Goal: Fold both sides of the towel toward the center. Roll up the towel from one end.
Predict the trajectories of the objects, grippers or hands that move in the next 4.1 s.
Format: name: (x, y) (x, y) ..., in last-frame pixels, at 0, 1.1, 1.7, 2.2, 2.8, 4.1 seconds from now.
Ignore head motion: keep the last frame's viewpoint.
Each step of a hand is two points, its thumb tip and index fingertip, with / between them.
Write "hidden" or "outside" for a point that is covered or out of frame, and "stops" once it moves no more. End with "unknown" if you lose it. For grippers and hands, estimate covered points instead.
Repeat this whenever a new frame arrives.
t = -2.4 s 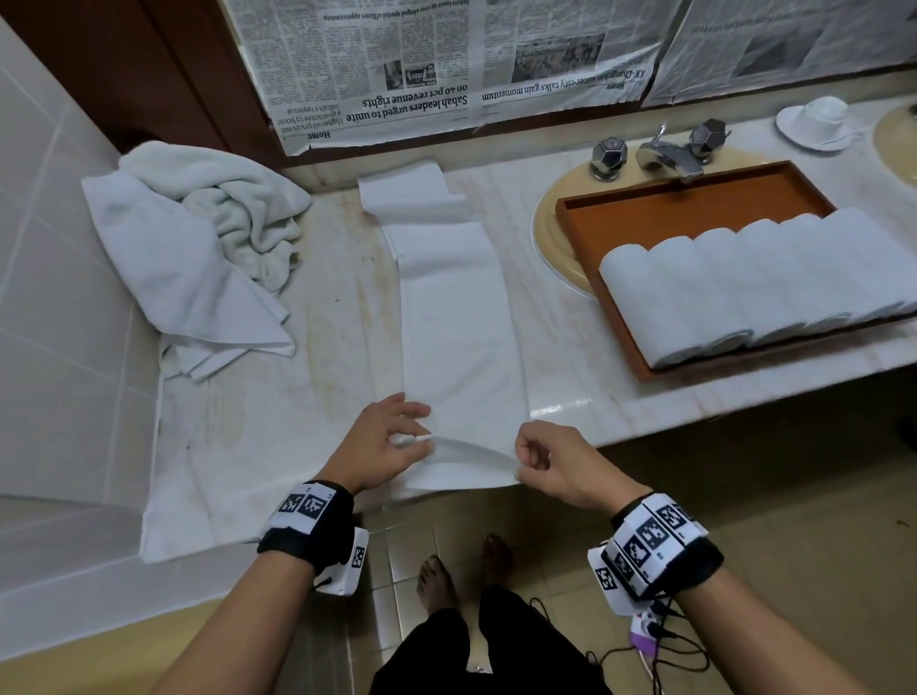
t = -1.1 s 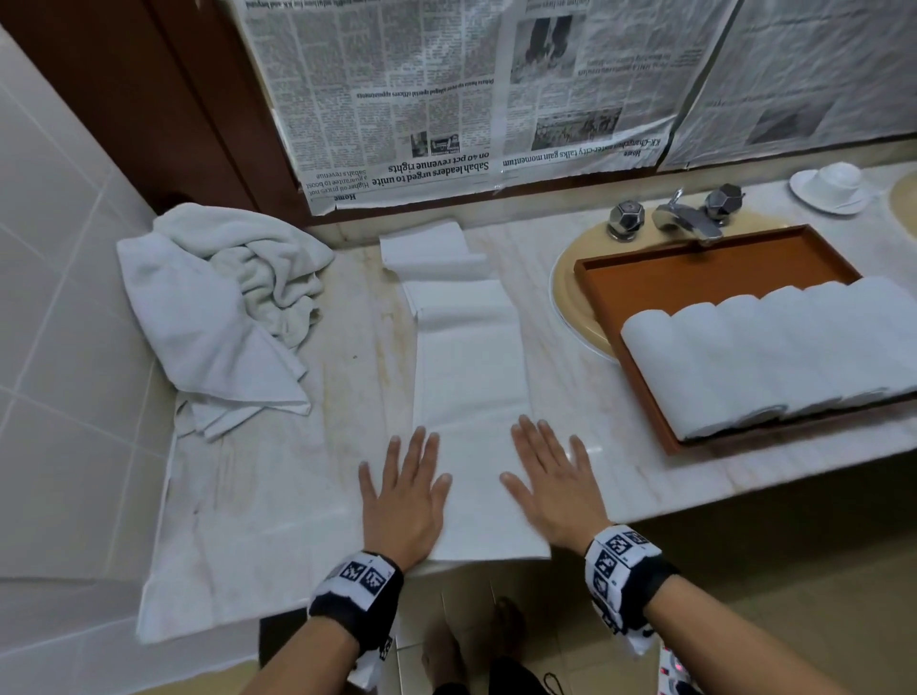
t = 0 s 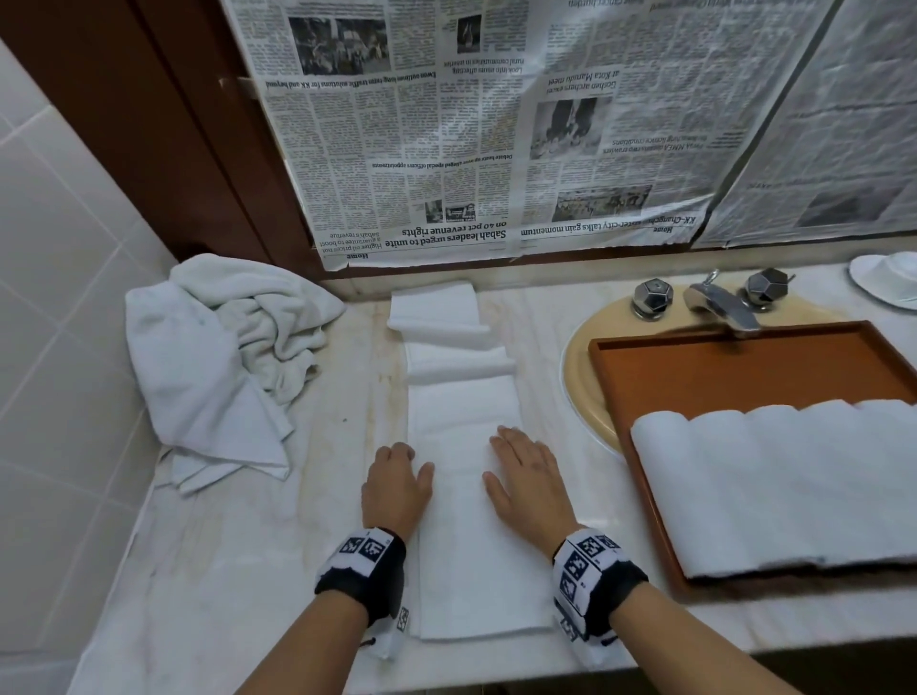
white hand towel: (464, 451) (467, 474) (468, 473) (471, 472) (474, 471) (464, 477)
left hand: (427, 462)/(411, 454) (451, 679)/(462, 628) (448, 629)/(445, 618) (444, 609)/(451, 603) (444, 580)/(437, 585) (441, 602)/(425, 589)
right hand: (490, 474)/(493, 446) (515, 688)/(508, 637) (528, 611)/(520, 598) (540, 642)/(538, 620) (528, 575)/(523, 562) (520, 629)/(514, 583)

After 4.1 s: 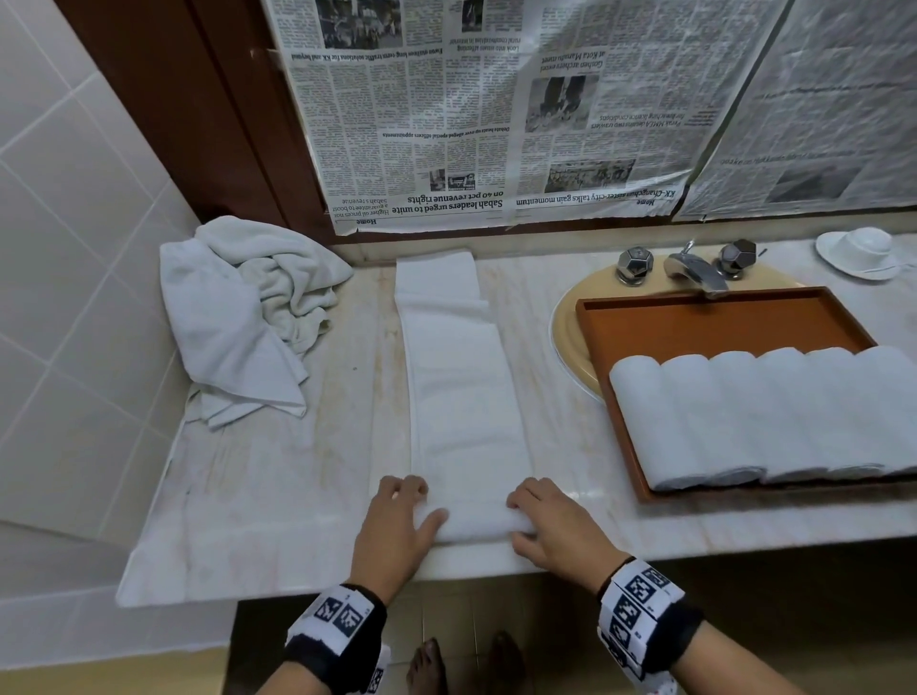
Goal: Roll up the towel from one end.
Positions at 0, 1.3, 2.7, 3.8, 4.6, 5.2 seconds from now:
white hand towel: (463, 408) (460, 411) (454, 411) (459, 419) (457, 422) (457, 436)
left hand: (442, 509)/(428, 499) (460, 548)/(436, 505) (433, 488)/(429, 474) (460, 502)/(451, 482) (463, 509)/(448, 469) (467, 522)/(444, 477)
right hand: (509, 530)/(504, 497) (503, 501)/(495, 492) (492, 526)/(493, 497) (478, 488)/(483, 470) (475, 536)/(485, 486) (469, 501)/(479, 482)

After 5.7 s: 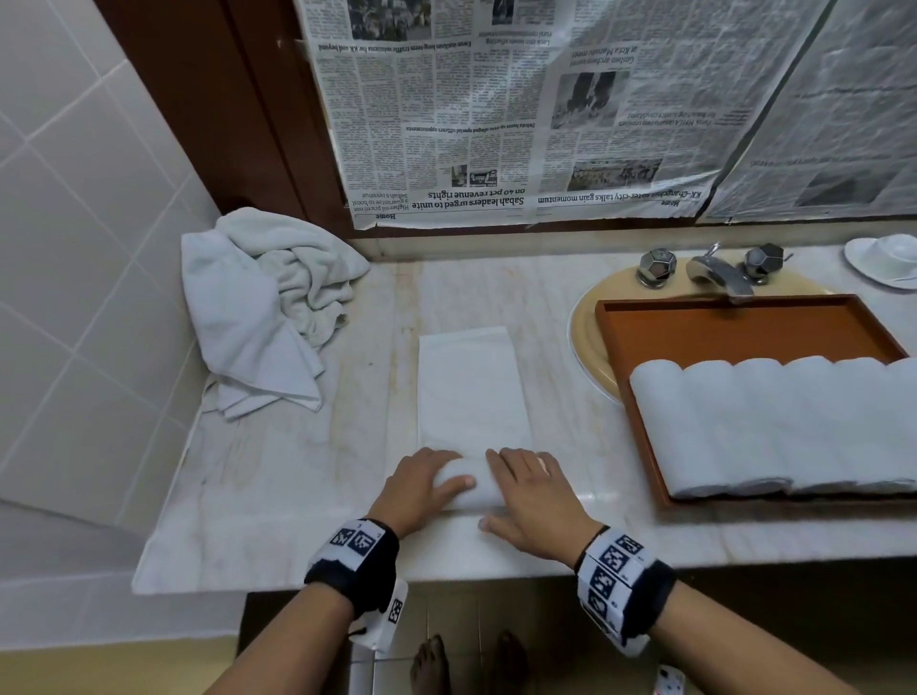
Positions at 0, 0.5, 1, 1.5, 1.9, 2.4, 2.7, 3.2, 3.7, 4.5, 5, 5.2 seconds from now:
white hand towel: (471, 430) (477, 439) (477, 448) (479, 447) (475, 446) (472, 454) (473, 458) (471, 460) (468, 462) (475, 470) (486, 480) (500, 475)
left hand: (476, 477)/(464, 465) (476, 510)/(460, 461) (481, 517)/(467, 464) (487, 504)/(466, 448) (475, 481)/(462, 458) (472, 499)/(464, 464) (475, 508)/(455, 452) (483, 494)/(465, 461) (471, 473)/(462, 445) (467, 504)/(449, 439) (477, 512)/(459, 462) (488, 509)/(476, 461)
right hand: (489, 521)/(500, 472) (493, 487)/(494, 460) (488, 501)/(497, 479) (487, 504)/(496, 473) (490, 531)/(502, 473) (486, 502)/(496, 453) (486, 501)/(492, 456) (485, 512)/(500, 463) (494, 527)/(501, 456) (492, 492)/(495, 431) (503, 498)/(510, 469) (522, 498)/(529, 461)

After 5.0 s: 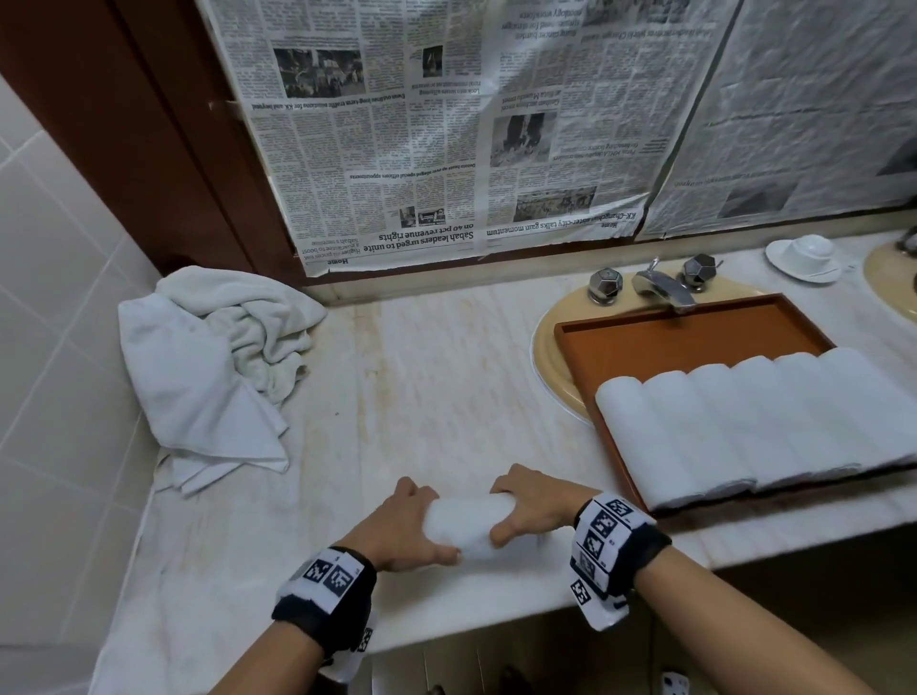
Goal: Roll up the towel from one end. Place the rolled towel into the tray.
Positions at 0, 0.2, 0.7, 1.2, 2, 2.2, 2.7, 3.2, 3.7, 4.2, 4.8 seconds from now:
white hand towel: (468, 522) (483, 515) (598, 404) (646, 343) (631, 367) (629, 368) (635, 366) (630, 367) (634, 366) (635, 365) (626, 361)
left hand: (463, 558)/(440, 506) (474, 554)/(456, 504) (581, 436)/(576, 388) (646, 356)/(628, 325) (625, 370)/(616, 364) (627, 370)/(613, 359) (622, 348)/(612, 353) (597, 346)/(589, 368) (638, 365)/(613, 346) (641, 370)/(613, 348) (607, 367)/(579, 337)
right hand: (489, 540)/(492, 506) (508, 537)/(509, 496) (629, 423)/(616, 376) (681, 349)/(664, 317) (663, 359)/(647, 340) (662, 358)/(646, 341) (668, 343)/(666, 332) (662, 349)/(659, 332) (660, 366)/(655, 342) (664, 367)/(656, 334) (652, 357)/(646, 319)

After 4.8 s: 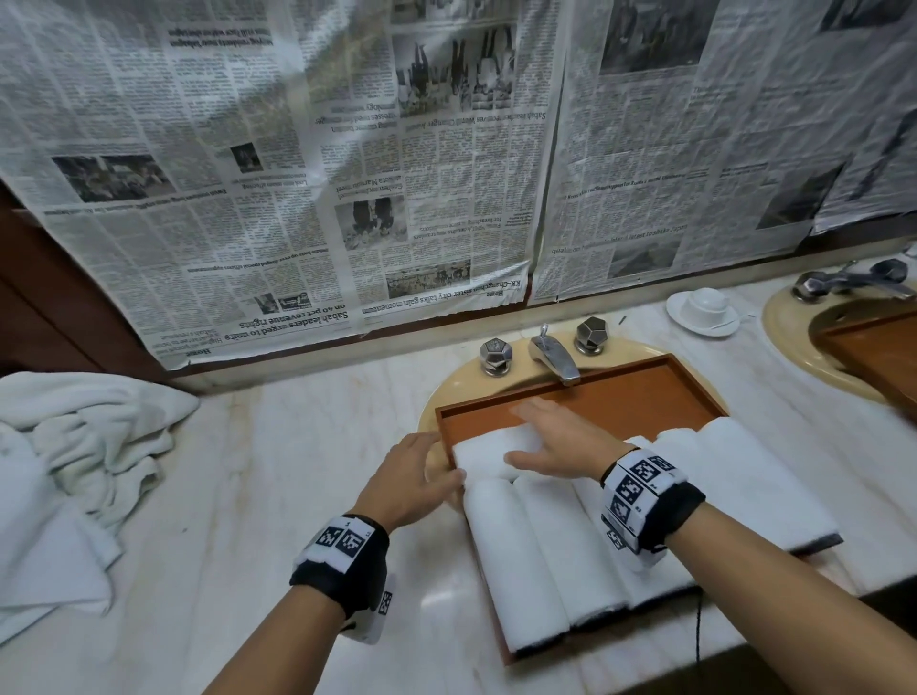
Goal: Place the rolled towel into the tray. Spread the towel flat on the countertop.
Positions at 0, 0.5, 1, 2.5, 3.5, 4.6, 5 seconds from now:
white hand towel: (43, 542) (43, 542) (43, 542) outside outside outside outside
left hand: (461, 468)/(441, 430) (255, 541)/(244, 495) (43, 609)/(35, 560) outside outside outside outside
right hand: (507, 454)/(509, 406) (324, 527)/(345, 456) (106, 600)/(153, 520) (57, 572)/(67, 567) outside (245, 682)/outside (251, 638)/(267, 647)

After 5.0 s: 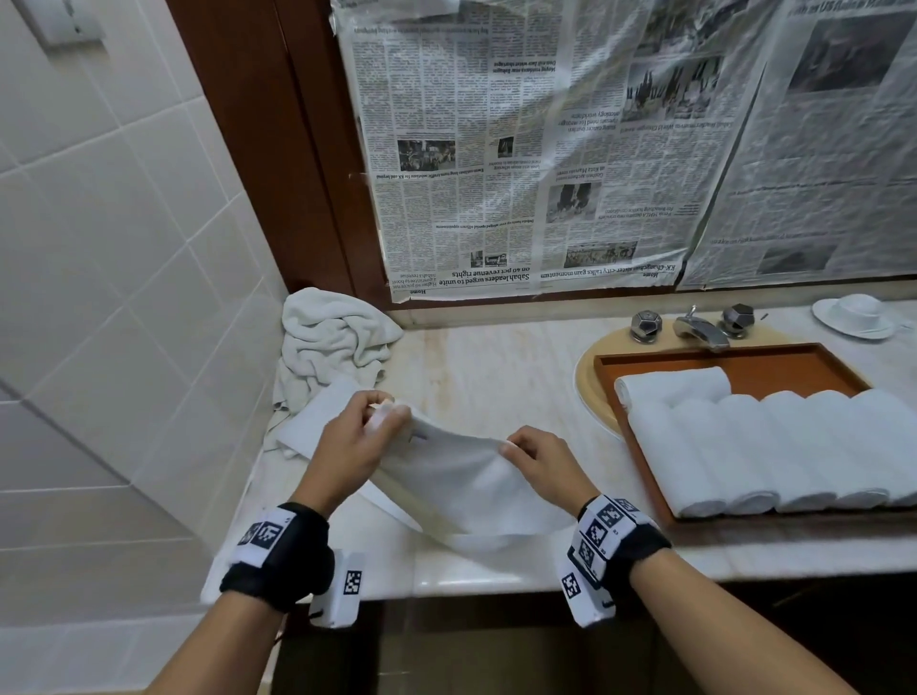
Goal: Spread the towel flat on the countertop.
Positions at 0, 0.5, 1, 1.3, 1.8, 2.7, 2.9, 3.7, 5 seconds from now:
white hand towel: (437, 480) (401, 468) (374, 453) (371, 454) (419, 517) (506, 632) (507, 656) (480, 662) (503, 537)
left hand: (399, 408)/(395, 413) (313, 416)/(313, 419) (324, 427)/(322, 432) (346, 443)/(341, 448) (396, 504)/(393, 510) (454, 576)/(450, 587) (461, 590)/(458, 604) (362, 527)/(363, 540) (361, 371)/(363, 368)
right hand: (503, 446)/(509, 457) (496, 448)/(496, 454) (430, 399)/(430, 403) (420, 442)/(426, 440) (465, 500)/(471, 483) (550, 584)/(544, 576) (546, 591)/(538, 584) (611, 545)/(593, 528) (627, 367)/(626, 366)

